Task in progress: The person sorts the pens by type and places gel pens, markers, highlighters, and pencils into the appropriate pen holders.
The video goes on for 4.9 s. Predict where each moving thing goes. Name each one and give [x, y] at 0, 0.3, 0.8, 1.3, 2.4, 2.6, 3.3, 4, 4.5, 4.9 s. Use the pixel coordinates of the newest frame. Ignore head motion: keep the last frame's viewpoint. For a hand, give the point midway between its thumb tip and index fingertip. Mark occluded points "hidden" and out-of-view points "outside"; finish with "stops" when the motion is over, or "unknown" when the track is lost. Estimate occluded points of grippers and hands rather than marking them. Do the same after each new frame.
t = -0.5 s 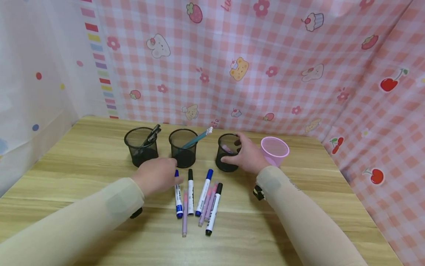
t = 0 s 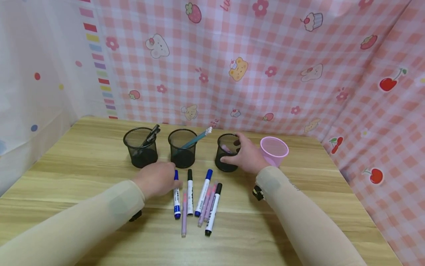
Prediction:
blue-capped white marker: [177, 194] [178, 194] [173, 195] [172, 195] [171, 195] [170, 194] [171, 190] [181, 182] [191, 171] [195, 162]
left hand: [177, 179] [178, 177] [178, 177] [178, 175] [178, 173] [178, 172] [181, 167] [185, 158] [187, 147] [187, 142]

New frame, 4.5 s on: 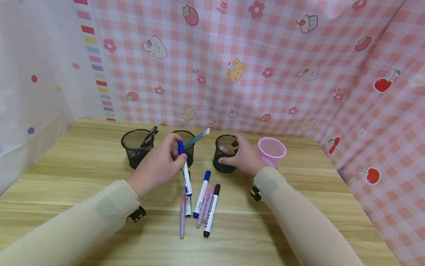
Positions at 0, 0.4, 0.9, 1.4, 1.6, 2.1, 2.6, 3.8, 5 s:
blue-capped white marker: [185, 169] [189, 160] [193, 150] [197, 142] [200, 141] [206, 139] [209, 141] [219, 147] [226, 151]
left hand: [185, 148] [185, 143] [184, 138] [185, 134] [187, 133] [192, 133] [197, 134] [207, 141] [212, 143]

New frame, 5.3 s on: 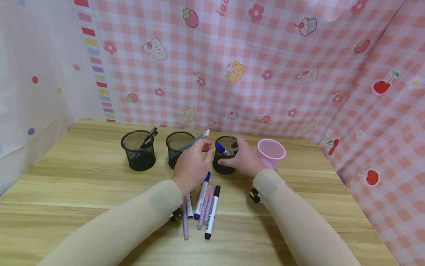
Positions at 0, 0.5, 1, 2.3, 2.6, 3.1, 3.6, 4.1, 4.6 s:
left hand: [213, 146] [205, 151] [191, 165] [183, 199] [184, 197] [189, 184] [191, 179] [191, 181] [191, 175]

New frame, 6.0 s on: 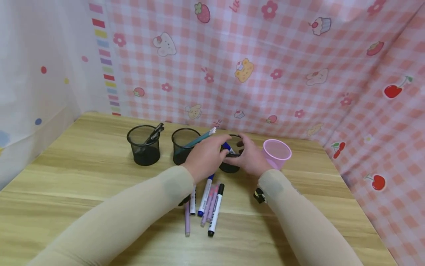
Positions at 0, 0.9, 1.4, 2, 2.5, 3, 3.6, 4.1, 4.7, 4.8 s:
blue-capped white marker: [230, 150] [230, 138] [222, 139] [225, 136] [224, 138] [220, 146] [204, 191] [199, 194] stops
pink highlighter: [187, 216] [187, 216] [187, 216] [187, 216] [187, 216] [187, 216] [187, 216] [187, 216] [166, 214] [164, 214]
left hand: [229, 144] [222, 132] [211, 125] [211, 126] [211, 126] [210, 130] [209, 162] [204, 167] [167, 196] [165, 197]

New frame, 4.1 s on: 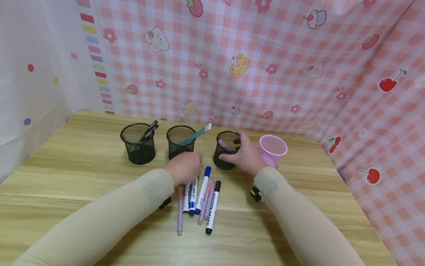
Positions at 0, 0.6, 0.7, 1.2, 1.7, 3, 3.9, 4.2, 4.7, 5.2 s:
pink highlighter: [180, 211] [161, 214] [160, 213] [165, 197] [196, 143] [221, 142] [225, 146] stops
left hand: [200, 165] [162, 195] [160, 196] [173, 177] [190, 130] [211, 135] [213, 142] [217, 164] [213, 185] [214, 188]

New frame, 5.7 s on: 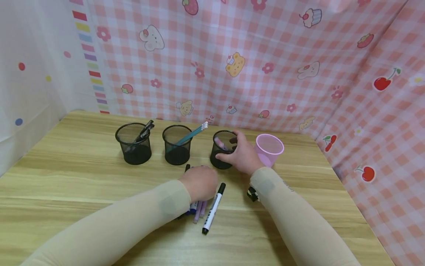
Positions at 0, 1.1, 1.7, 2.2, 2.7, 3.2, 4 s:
pink highlighter: [203, 207] [202, 203] [209, 173] [207, 150] [202, 132] [204, 133] [218, 142]
left hand: [210, 186] [212, 176] [209, 150] [200, 133] [191, 124] [195, 128] [208, 134]

